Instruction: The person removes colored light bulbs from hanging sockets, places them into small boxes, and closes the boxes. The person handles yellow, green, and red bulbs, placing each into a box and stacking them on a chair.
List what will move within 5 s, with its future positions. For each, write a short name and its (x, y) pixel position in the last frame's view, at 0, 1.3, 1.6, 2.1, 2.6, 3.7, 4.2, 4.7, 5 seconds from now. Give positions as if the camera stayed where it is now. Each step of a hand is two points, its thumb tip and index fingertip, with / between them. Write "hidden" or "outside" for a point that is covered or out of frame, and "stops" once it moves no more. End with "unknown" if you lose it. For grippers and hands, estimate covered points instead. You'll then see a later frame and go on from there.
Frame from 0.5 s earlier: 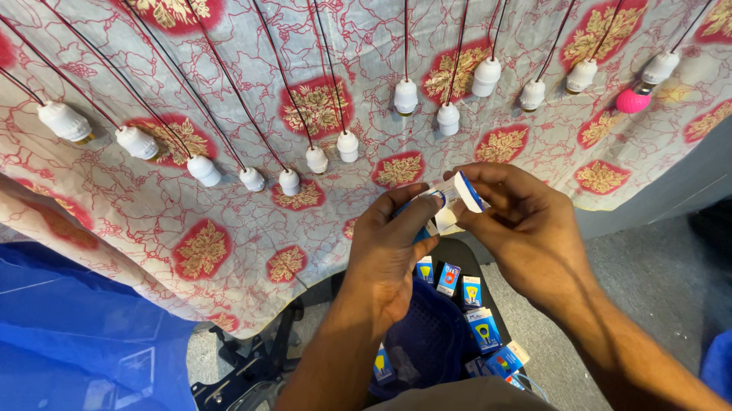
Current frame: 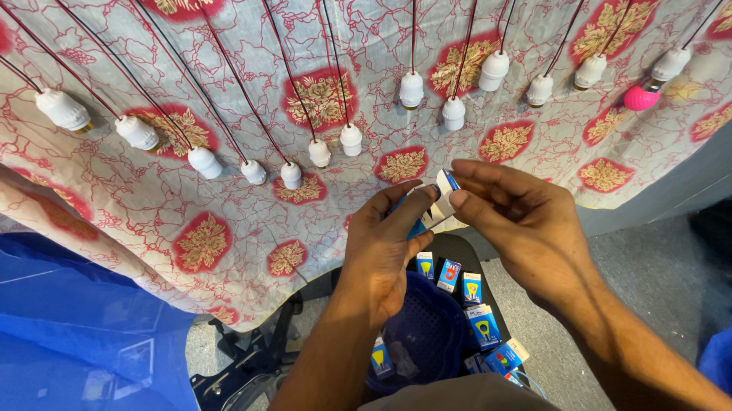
blue and white bulb box with red bulb picture: (432, 202) (433, 199) (434, 200) (438, 200) (426, 200) (451, 224) (436, 236) (458, 254) (461, 270)
left hand: (426, 193)/(424, 185) (466, 218)/(439, 163) (466, 223)/(443, 164) (471, 222)/(442, 166) (453, 219)/(436, 176) (434, 215)/(437, 207) (389, 219)/(422, 234) (410, 238)/(430, 244) (425, 260)/(424, 247)
right hand: (461, 201)/(456, 169) (468, 189)/(466, 180) (469, 182)/(462, 187) (472, 176)/(470, 185) (458, 197)/(451, 200) (441, 243)/(438, 208) (446, 266)/(437, 222) (459, 278)/(454, 248) (453, 291)/(451, 281)

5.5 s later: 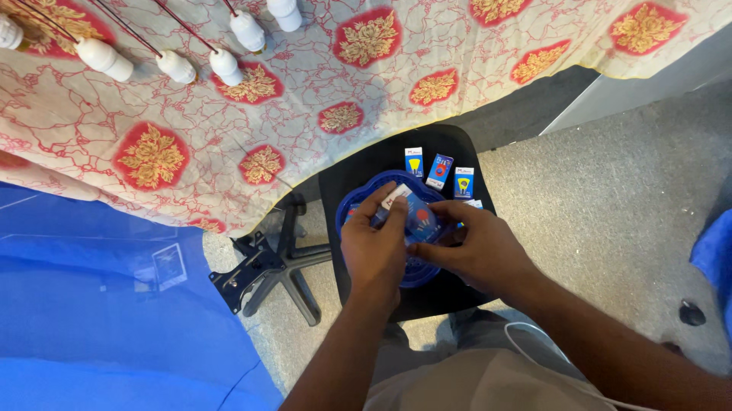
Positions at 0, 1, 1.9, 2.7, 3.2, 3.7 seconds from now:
blue and white bulb box with red bulb picture: (415, 215) (454, 168) (463, 185) stops
left hand: (403, 201)/(397, 189) (411, 194)/(414, 197) (389, 233)/(394, 233) (341, 243)/(349, 240) (410, 202)/(414, 204) (539, 144)/(535, 142)
right hand: (413, 252)/(427, 218) (457, 181)/(468, 162) (406, 202)/(409, 198) (377, 209)/(380, 207) (437, 174)/(436, 173) (646, 52)/(645, 50)

